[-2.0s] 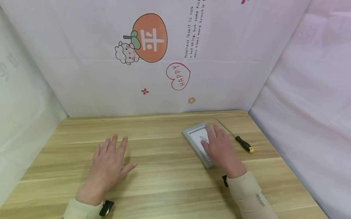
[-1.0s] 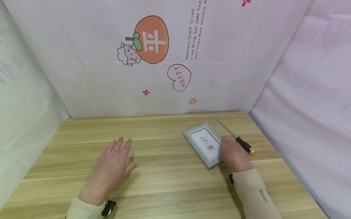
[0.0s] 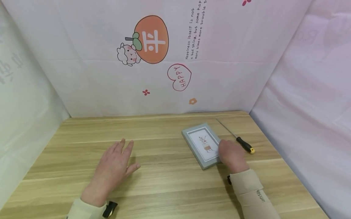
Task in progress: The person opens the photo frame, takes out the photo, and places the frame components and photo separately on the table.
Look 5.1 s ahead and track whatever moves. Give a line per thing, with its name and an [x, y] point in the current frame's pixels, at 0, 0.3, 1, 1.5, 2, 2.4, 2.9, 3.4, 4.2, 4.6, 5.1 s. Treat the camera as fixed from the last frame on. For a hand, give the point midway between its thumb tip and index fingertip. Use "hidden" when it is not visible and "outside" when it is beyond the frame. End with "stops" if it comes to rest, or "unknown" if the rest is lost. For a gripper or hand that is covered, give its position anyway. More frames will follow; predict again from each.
grey photo frame: [204, 145] [202, 146] [199, 145] [197, 146] [190, 147] [186, 148] [181, 149] [175, 150] [171, 151] [168, 151] [166, 151]
left hand: [139, 153] [140, 153] [142, 155] [145, 157] [153, 162] [161, 164] [168, 161] [169, 163] [166, 163] [164, 164] [162, 165]
right hand: [227, 149] [226, 150] [222, 151] [220, 152] [214, 153] [210, 153] [204, 155] [198, 158] [191, 158] [188, 155] [185, 152]

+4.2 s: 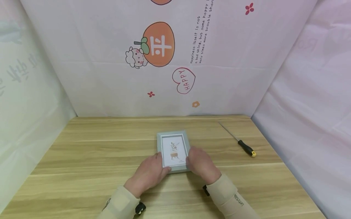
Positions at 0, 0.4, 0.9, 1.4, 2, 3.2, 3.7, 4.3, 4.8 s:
grey photo frame: [174, 151] [171, 151] [170, 150] [167, 150] [163, 150] [158, 146] [157, 142] stops
left hand: [169, 162] [167, 163] [166, 164] [172, 164] [172, 163] [161, 154] [158, 152] [155, 150] [154, 149]
right hand: [194, 159] [190, 155] [188, 152] [181, 151] [178, 149] [177, 143] [176, 146] [176, 149] [174, 152]

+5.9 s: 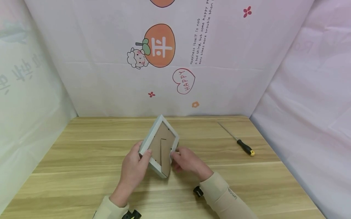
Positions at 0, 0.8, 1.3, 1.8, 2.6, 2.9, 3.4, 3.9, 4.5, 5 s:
grey photo frame: [160, 146] [162, 148] [164, 152] [166, 154] [166, 155] stops
left hand: [152, 146] [155, 146] [158, 152] [159, 157] [162, 163] [162, 166] [161, 170] [162, 173] [162, 171] [164, 166]
right hand: [174, 155] [177, 152] [179, 156] [182, 158] [184, 158] [184, 158] [185, 158] [186, 159] [186, 159] [192, 152]

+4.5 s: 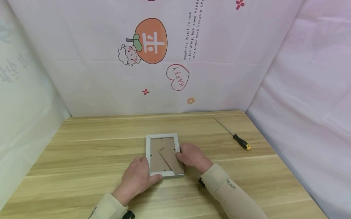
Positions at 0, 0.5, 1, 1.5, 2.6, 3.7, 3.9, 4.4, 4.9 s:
screwdriver with black and yellow handle: [233, 135] [233, 135] [233, 135] [233, 135] [231, 136] [228, 138] [228, 138] [224, 134] [215, 135]
right hand: [182, 156] [188, 149] [211, 142] [232, 137] [240, 143] [237, 143] [235, 143] [231, 139] [219, 136]

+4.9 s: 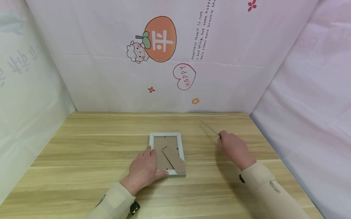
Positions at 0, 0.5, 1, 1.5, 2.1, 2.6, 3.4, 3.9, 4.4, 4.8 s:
screwdriver with black and yellow handle: [220, 136] [211, 137] [203, 140] [197, 142] [193, 146] [192, 148] [192, 148] [190, 148] [190, 147] [191, 146]
right hand: [224, 138] [215, 138] [206, 140] [200, 144] [197, 149] [196, 151] [195, 150] [193, 150] [193, 150] [194, 146]

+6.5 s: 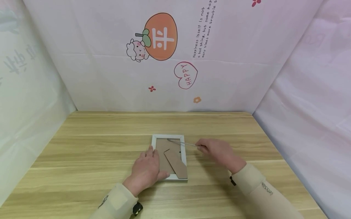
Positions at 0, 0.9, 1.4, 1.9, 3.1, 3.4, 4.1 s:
right hand: [201, 148] [202, 144] [201, 149] [202, 148] [202, 141] [202, 143] [201, 148]

